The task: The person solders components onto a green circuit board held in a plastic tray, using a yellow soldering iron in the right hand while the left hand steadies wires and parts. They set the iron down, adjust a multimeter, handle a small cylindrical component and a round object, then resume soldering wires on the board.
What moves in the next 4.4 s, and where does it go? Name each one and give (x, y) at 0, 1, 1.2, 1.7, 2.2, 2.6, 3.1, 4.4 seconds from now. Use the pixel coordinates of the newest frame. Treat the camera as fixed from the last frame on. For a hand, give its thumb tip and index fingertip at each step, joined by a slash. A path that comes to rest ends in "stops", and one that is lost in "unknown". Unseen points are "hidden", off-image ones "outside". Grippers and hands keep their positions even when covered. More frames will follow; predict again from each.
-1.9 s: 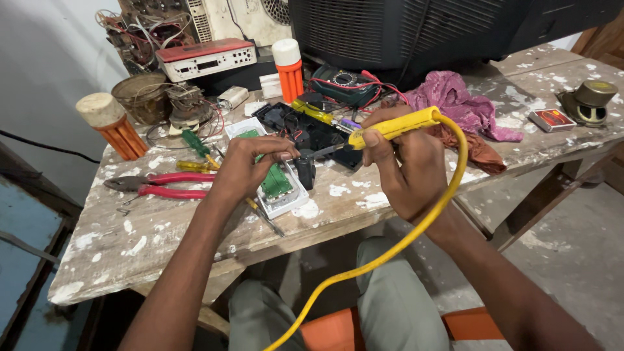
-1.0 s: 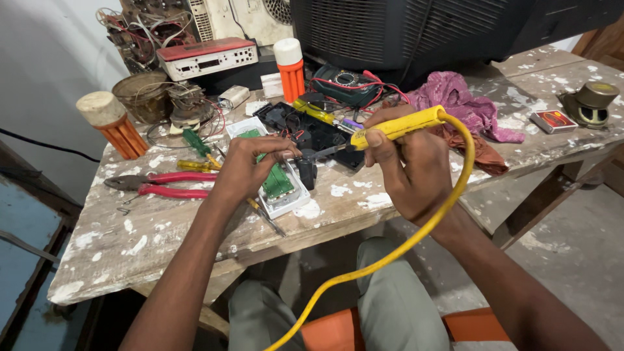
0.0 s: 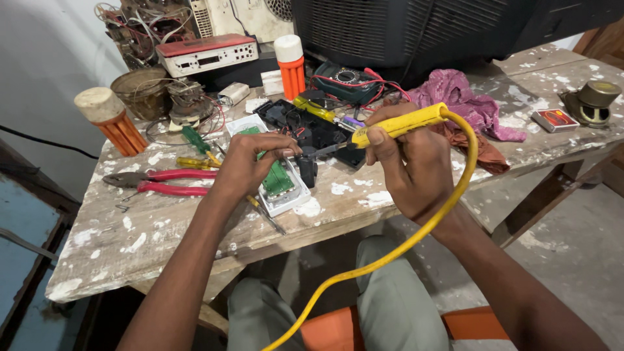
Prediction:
yellow soldering iron: (378, 130) (378, 126) (378, 127) (392, 125) (324, 127) (249, 135) (180, 178) (117, 180)
left hand: (278, 154)/(296, 143) (277, 153)/(297, 141) (278, 152)/(297, 141) (284, 155)/(297, 142) (265, 169)/(272, 162) (232, 180)/(244, 172) (163, 201)/(156, 195) (89, 190)/(78, 193)
right hand: (373, 127)/(371, 128) (373, 122)/(371, 123) (373, 123)/(371, 124) (382, 127)/(387, 112) (317, 151)/(305, 124) (246, 166)/(213, 132) (183, 200)/(173, 189) (159, 189)/(156, 177)

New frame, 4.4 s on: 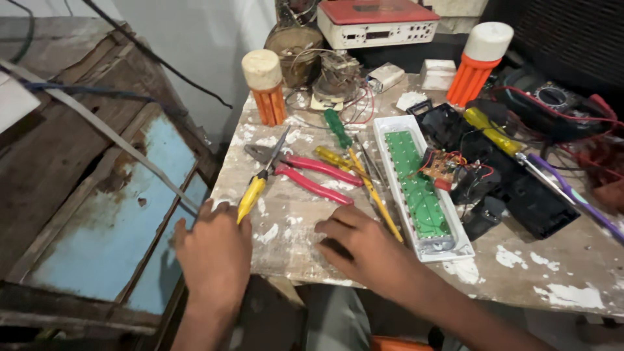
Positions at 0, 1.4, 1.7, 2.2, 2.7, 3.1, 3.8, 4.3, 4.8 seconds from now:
yellow soldering iron: (257, 183) (304, 139) stops
dark digital multimeter with red leads: (548, 100) (548, 100) (534, 97) (567, 93) (581, 124) (587, 125) hidden hidden (596, 115)
red and white set-top box: (377, 22) (377, 22) (377, 22) (377, 22) (377, 22) (377, 22) (391, 21) outside outside
left hand: (244, 217)/(231, 215) (558, 87)/(564, 60) (548, 97)/(543, 78) (540, 103)/(532, 90) (544, 53)/(540, 47) (533, 44)/outside (393, 25)/(400, 17) outside outside
right hand: (322, 252)/(321, 235) outside (612, 118)/(620, 70) outside outside outside (487, 16)/outside outside outside

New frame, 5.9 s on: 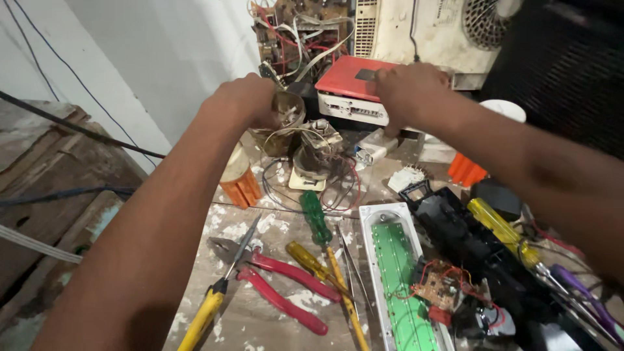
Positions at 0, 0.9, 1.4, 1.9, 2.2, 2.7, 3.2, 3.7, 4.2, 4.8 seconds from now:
red and white set-top box: (375, 91) (400, 49) (400, 49) (405, 57) (405, 61) outside (409, 8) (409, 17) (405, 16) (386, 6)
left hand: (273, 127)/(268, 108) (315, 66)/(311, 76) (350, 16)/(327, 22) (329, 29)/(292, 14) (325, 34)/(289, 20) (316, 42)/(298, 29) (347, 42)/(353, 0) outside outside outside
right hand: (388, 139)/(383, 90) (385, 23)/outside outside outside outside outside outside outside outside outside

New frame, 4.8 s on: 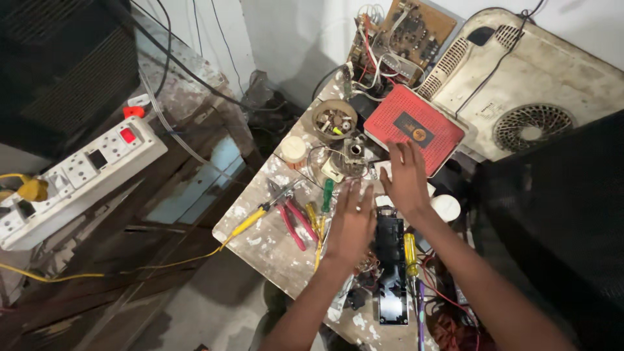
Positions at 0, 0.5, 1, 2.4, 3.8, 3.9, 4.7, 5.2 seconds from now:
left hand: (370, 219)/(368, 199) (297, 214)/(293, 207) (184, 254)/(176, 257) (37, 311)/(4, 302) outside outside outside outside
right hand: (382, 169)/(391, 140) (292, 195)/(293, 179) (158, 242)/(149, 229) (59, 280)/(33, 261) outside outside (61, 158)/(62, 150) outside

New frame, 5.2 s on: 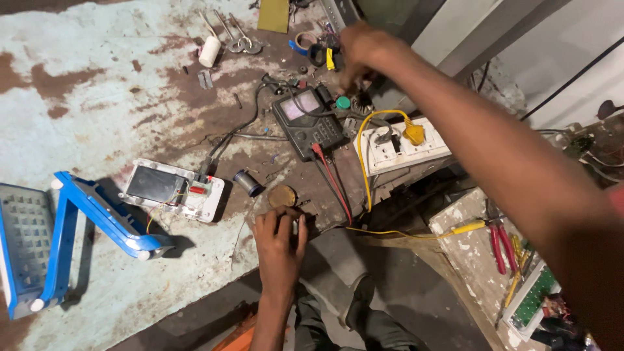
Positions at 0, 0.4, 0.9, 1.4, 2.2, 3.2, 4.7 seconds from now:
small round whitish container: hidden (330, 110) (315, 150) (328, 127) (344, 99) stops
small round brown flux tin: (282, 197) (282, 197) (282, 197) (282, 197) (282, 197) (288, 199) (490, 316)
left hand: (302, 221)/(295, 217) (298, 179)/(299, 167) (296, 170)/(305, 167) (299, 206)/(301, 204) (277, 214)/(273, 211) (281, 225)/(272, 212) (483, 307)/(470, 298)
right hand: (344, 91)/(353, 72) (340, 132)/(321, 82) (326, 166)/(310, 125) (346, 81)/(357, 64) (300, 169)/(301, 155) (298, 208)/(281, 181) (488, 342)/(497, 303)

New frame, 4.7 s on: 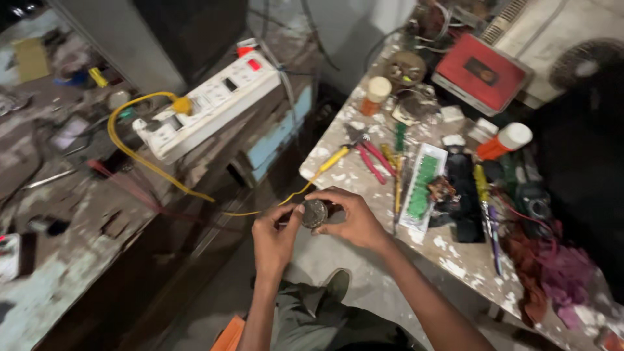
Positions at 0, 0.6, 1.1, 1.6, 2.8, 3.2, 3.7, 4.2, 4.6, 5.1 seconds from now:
small round brown flux tin: (313, 213) (369, 205) (359, 193) (341, 198) (345, 187) stops
left hand: (300, 208)/(296, 206) (356, 199)/(352, 197) (352, 183)/(347, 182) (339, 189)/(333, 192) (403, 194)/(408, 183) (407, 194)/(409, 170) (395, 175)/(391, 174) (395, 132)/(395, 106) (406, 126)/(408, 98) (424, 124)/(425, 108)
right hand: (314, 236)/(307, 198) (365, 225)/(372, 189) (355, 208)/(369, 181) (341, 197)/(346, 183) (444, 229)/(459, 217) (494, 206)/(504, 197) (447, 173)/(455, 163) (444, 128)/(462, 112) (456, 133)/(476, 119) (491, 157)/(522, 146)

